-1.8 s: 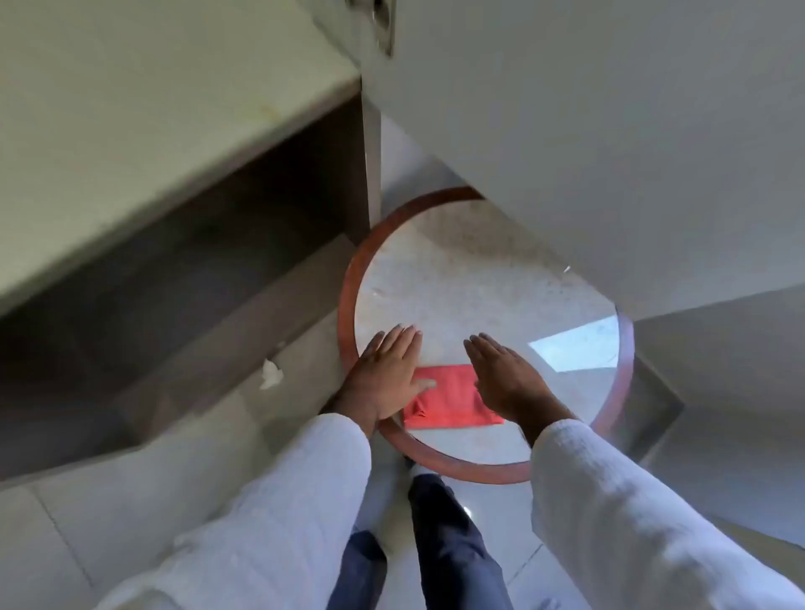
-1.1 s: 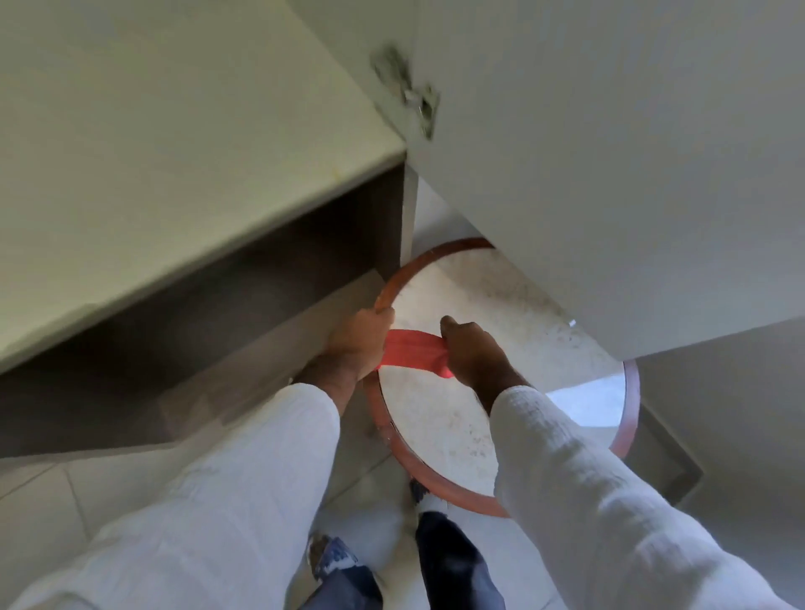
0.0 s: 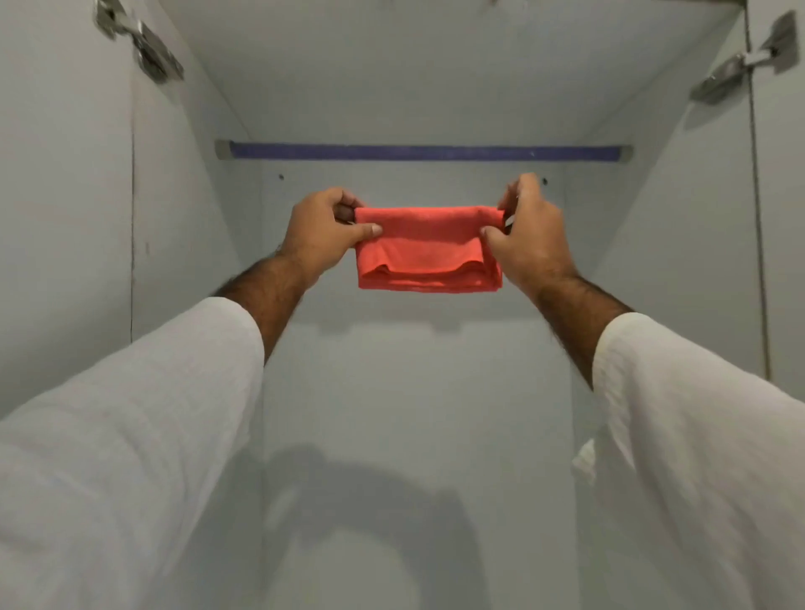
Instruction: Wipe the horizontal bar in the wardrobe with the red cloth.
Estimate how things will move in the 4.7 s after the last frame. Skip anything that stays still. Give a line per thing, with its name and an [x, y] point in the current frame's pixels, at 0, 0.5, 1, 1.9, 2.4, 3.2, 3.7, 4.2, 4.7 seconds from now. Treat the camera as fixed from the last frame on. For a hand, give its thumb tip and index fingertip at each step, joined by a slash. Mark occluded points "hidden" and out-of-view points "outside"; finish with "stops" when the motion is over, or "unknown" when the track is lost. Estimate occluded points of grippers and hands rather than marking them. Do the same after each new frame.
red cloth: [428, 248] [368, 129] [348, 156] [411, 159] [578, 163] [464, 165] [353, 159] [341, 169] [419, 402]
left hand: [374, 236]/[362, 217] [318, 107]/[312, 97] [321, 128]/[312, 124] [339, 152]/[317, 137] [505, 154]/[469, 143] [376, 151]/[340, 125] [288, 136]/[280, 154] [311, 146]/[314, 138] [384, 389]/[385, 389]
right hand: [491, 231]/[499, 211] [418, 114]/[413, 107] [354, 135]/[361, 137] [389, 147]/[397, 143] [560, 147]/[562, 138] [440, 147]/[446, 132] [321, 156]/[324, 131] [378, 176]/[386, 148] [466, 391]/[474, 389]

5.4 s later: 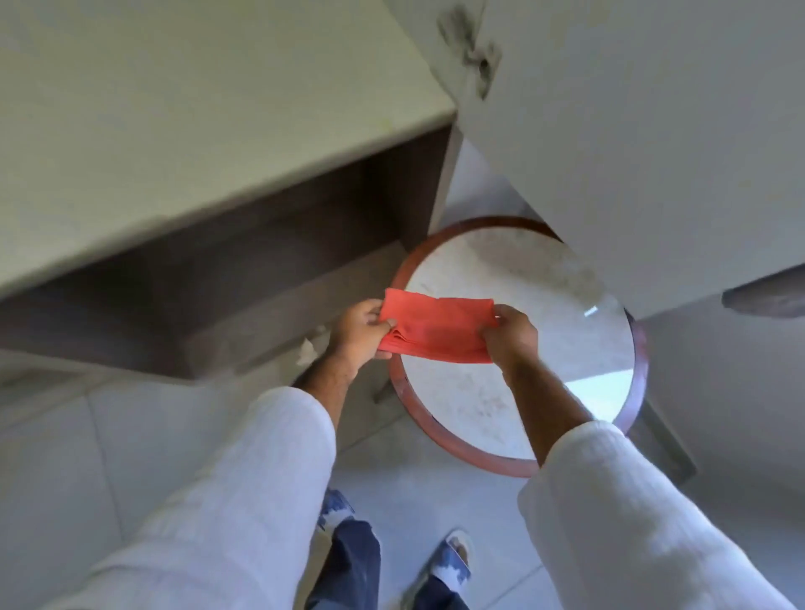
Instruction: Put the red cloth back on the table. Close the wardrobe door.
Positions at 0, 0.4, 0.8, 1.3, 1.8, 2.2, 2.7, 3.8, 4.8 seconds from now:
red cloth: [438, 326] [491, 390] [511, 424] hidden hidden hidden hidden hidden hidden
right wardrobe door: [654, 138] [654, 138] [654, 138] [654, 138] outside hidden hidden hidden hidden
left hand: [393, 324]/[384, 308] [461, 385]/[448, 375] [483, 299]/[444, 245] unknown
right hand: [486, 330]/[487, 315] [534, 397]/[540, 380] [497, 317]/[535, 261] unknown

